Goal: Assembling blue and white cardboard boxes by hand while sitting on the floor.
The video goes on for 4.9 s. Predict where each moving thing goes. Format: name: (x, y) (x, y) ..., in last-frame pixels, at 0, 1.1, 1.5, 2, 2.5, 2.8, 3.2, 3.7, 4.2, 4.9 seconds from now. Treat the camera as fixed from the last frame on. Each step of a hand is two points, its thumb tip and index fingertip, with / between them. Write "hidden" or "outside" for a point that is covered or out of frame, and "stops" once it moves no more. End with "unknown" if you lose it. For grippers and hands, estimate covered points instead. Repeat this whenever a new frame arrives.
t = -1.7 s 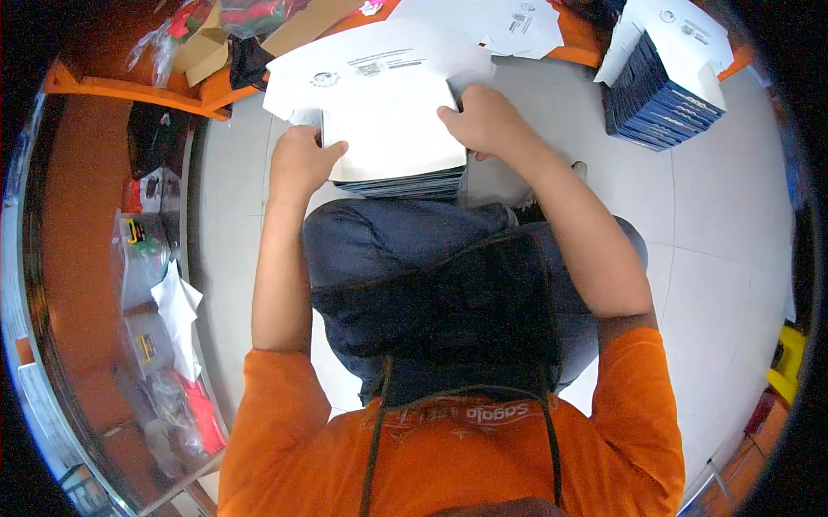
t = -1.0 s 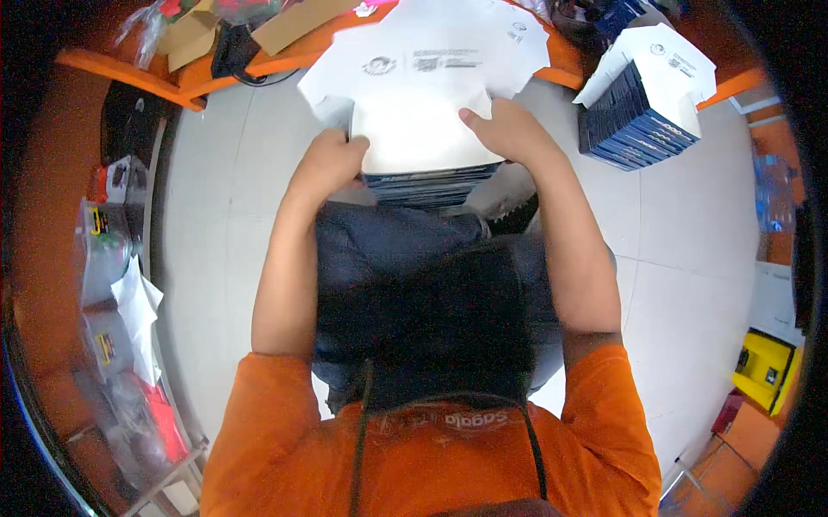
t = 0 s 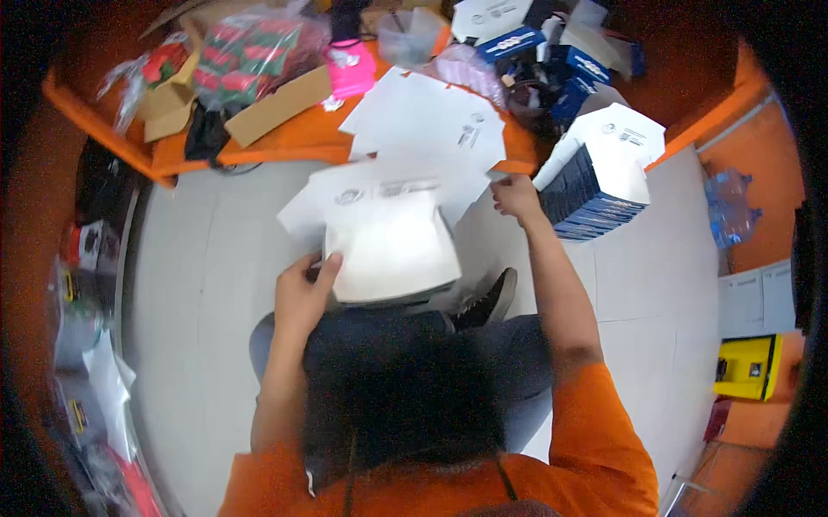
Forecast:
blue and white cardboard box: (388, 233) (362, 199) (362, 199) (362, 199) (339, 192) (360, 183) (455, 178) (455, 176) (483, 170) (483, 170)
stack of nested blue boxes: (395, 300) (373, 266) (373, 266) (373, 266) (400, 264) (413, 259) (488, 263) (480, 247) (586, 252) (586, 252)
blue and white cardboard box: hidden (629, 56) (482, 297) (537, 314) (583, 328) (582, 331) (587, 309) (646, 214) (612, 157) (620, 186)
left hand: (337, 254)/(329, 262) (296, 233)/(278, 222) (481, 311)/(440, 235) (514, 318)/(497, 256) (430, 196)/(387, 188) (431, 202)/(410, 192) (516, 216)/(482, 212) (503, 225)/(509, 182) (591, 205)/(573, 161) (602, 190)/(604, 152)
right hand: (495, 175)/(498, 181) (713, 96)/(714, 71) (549, 287)/(538, 245) (601, 313)/(611, 289) (606, 332)/(603, 319) (605, 334)/(601, 324) (615, 332)/(610, 315) (684, 248)/(674, 237) (658, 162)/(648, 164) (614, 245)/(625, 229)

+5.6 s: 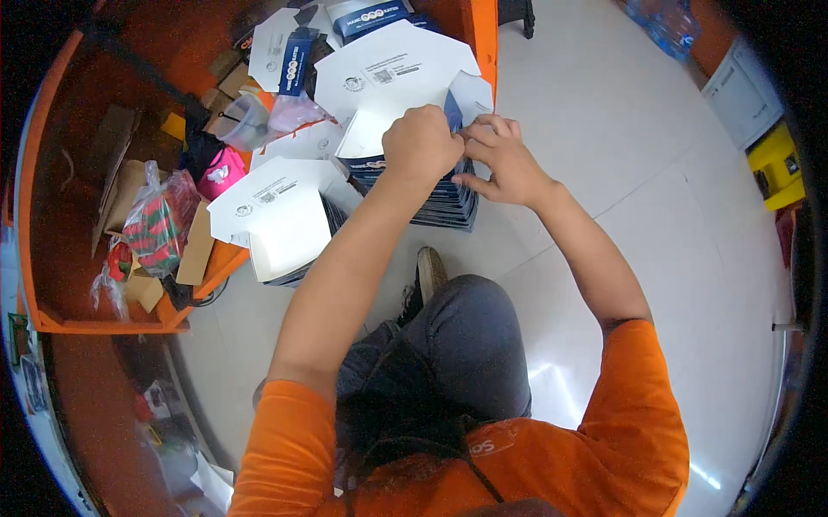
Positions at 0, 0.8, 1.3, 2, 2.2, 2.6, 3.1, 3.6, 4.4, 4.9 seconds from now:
blue and white cardboard box: (388, 116) (387, 119) (392, 124) (413, 124) (410, 127) (405, 146) (431, 161) (425, 173) (326, 159) (326, 159)
left hand: (451, 137)/(434, 132) (449, 145)/(432, 136) (459, 139)/(442, 128) (438, 172)/(427, 169) (446, 188)/(432, 184) (380, 151)/(354, 148) (391, 173)/(381, 167) (402, 173)/(394, 185) (443, 216)/(409, 192) (428, 203)/(386, 178)
right hand: (462, 174)/(462, 155) (454, 184)/(457, 151) (455, 191)/(459, 173) (463, 190)/(463, 179) (464, 194)/(463, 182) (471, 167)/(486, 161) (507, 152)/(514, 160) (516, 165)/(520, 157) outside outside

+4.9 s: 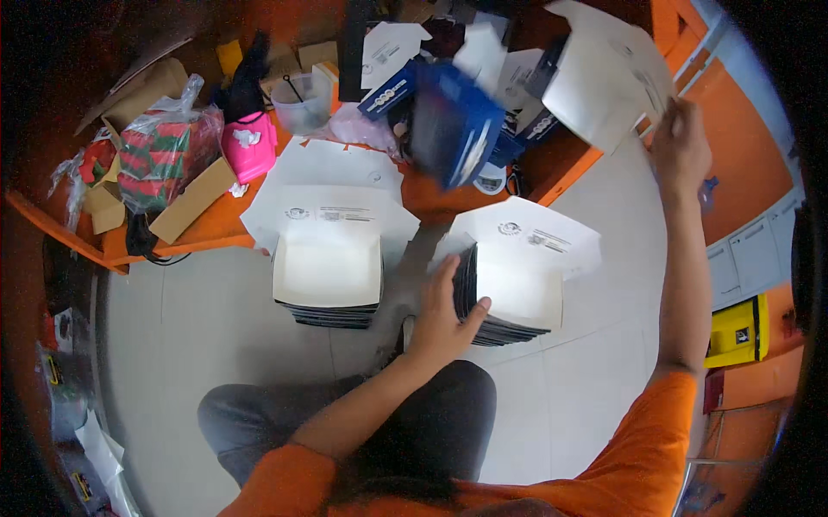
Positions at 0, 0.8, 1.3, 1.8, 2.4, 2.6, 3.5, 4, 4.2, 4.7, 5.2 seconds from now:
blue and white cardboard box: (605, 80) (601, 315) (543, 262) (532, 269) (494, 284) (496, 277) (490, 286) (521, 273) (520, 279) (527, 281) hidden
blue and white cardboard box: (453, 127) (453, 127) (453, 127) (453, 127) (453, 127) (453, 127) (453, 127) (453, 127) (453, 127) (410, 114) (578, 311)
left hand: (487, 301)/(454, 259) (564, 294)/(550, 264) (474, 252)/(466, 252) (475, 267)/(469, 259) (543, 270)/(525, 273) (543, 270)/(523, 274) (545, 273)/(510, 284) (478, 283)/(465, 280) (465, 220)/(453, 209) (380, 49)/(385, 23) (590, 192)/(598, 171)
right hand: (669, 107)/(679, 102) (651, 304)/(668, 285) (594, 264)/(594, 266) (591, 276)/(575, 266) (550, 293)/(548, 282) (549, 288)/(552, 276) (542, 289)/(543, 283) (556, 300)/(559, 308) (557, 305)/(558, 317) (611, 315)/(613, 308) (626, 313)/(620, 279)

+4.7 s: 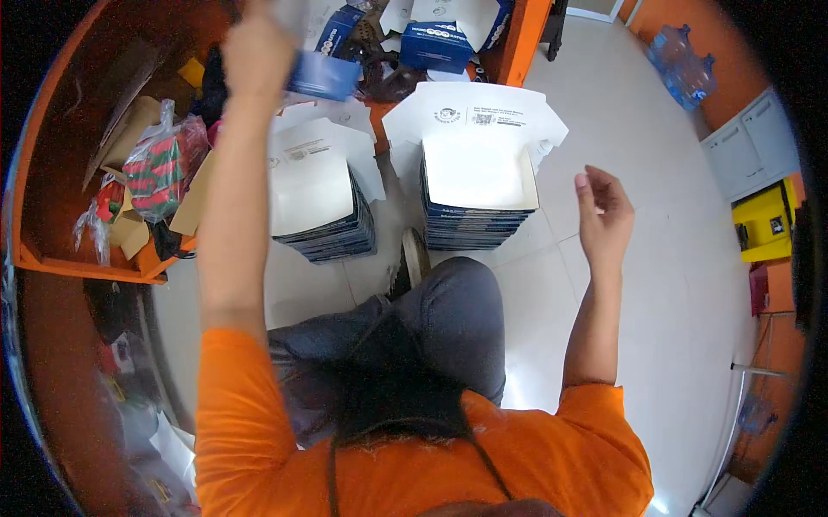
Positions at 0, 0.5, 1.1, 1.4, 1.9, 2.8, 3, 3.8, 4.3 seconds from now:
blue and white cardboard box: (314, 58) (501, 162) (488, 138) (483, 150) (448, 151) (444, 171) (445, 169) (452, 165) (460, 163)
left hand: (264, 27)/(260, 8) (391, 40)/(397, 21) (394, 154)/(396, 134) (431, 148)/(428, 132) (524, 146)/(498, 156) (488, 148)/(465, 146) (489, 143)/(471, 131) (517, 211)/(520, 186) (504, 209)/(515, 198)
right hand: (578, 172)/(585, 168) (570, 155)/(569, 129) (543, 125)/(545, 119) (536, 129)/(531, 131) (527, 168)/(525, 142) (496, 165)/(501, 164) (501, 165)/(505, 163) (520, 193)/(522, 200) (523, 205)/(527, 208)

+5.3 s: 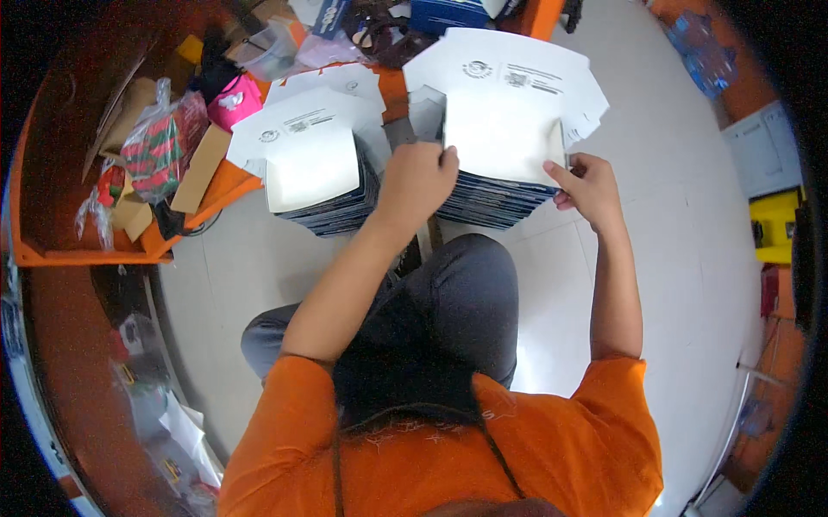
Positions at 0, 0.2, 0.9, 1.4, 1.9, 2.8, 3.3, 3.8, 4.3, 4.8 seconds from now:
stack of nested blue boxes: (494, 203) (494, 203) (488, 193) (495, 198) (498, 221) stops
blue and white cardboard box: hidden outside outside (503, 38) (507, 131) (482, 129) (446, 141) (444, 142) (466, 153) (475, 143)
left hand: (453, 145)/(436, 155) (460, 151)/(448, 167) (469, 186)/(442, 145) (478, 185)/(474, 176) (472, 186)/(451, 145) (564, 128)/(531, 123) (504, 103)/(475, 116) (492, 89)/(466, 107) (514, 113)/(490, 114) (521, 113)/(499, 97)
right hand: (549, 162)/(561, 167) (556, 176)/(570, 169) outside (603, 117)/(605, 105) (570, 183)/(574, 179) (587, 190)/(608, 176) (508, 148)/(528, 140) (514, 138)/(519, 110) (530, 149)/(530, 142) (538, 168)/(535, 142)

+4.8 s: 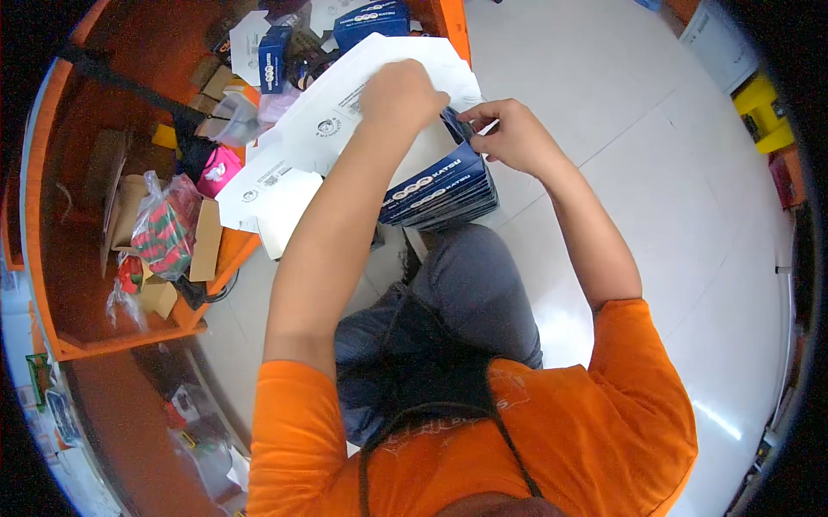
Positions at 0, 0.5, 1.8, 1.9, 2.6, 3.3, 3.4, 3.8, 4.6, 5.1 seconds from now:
blue and white cardboard box: (408, 142) (410, 145) (446, 136) (446, 135) (393, 97) stops
blue and white cardboard box: (371, 25) (371, 25) (371, 25) (371, 25) (379, 28) outside outside (319, 135) (293, 214) (280, 249)
left hand: (439, 99)/(417, 93) (479, 160)/(486, 143) (394, 179)/(392, 185) (396, 181)/(393, 184) (394, 225)/(377, 201) (307, 273)/(299, 263) (293, 272)/(285, 264) (284, 236)/(265, 227) (253, 237)/(269, 254) (268, 230)/(270, 244)
right hand: (474, 141)/(465, 119) (496, 152)/(489, 118) (500, 151)/(507, 128) (499, 153)/(507, 128) (393, 31)/(382, 19) outside outside (349, 194)/(337, 187) (322, 247)/(305, 245) (313, 230)/(311, 220)

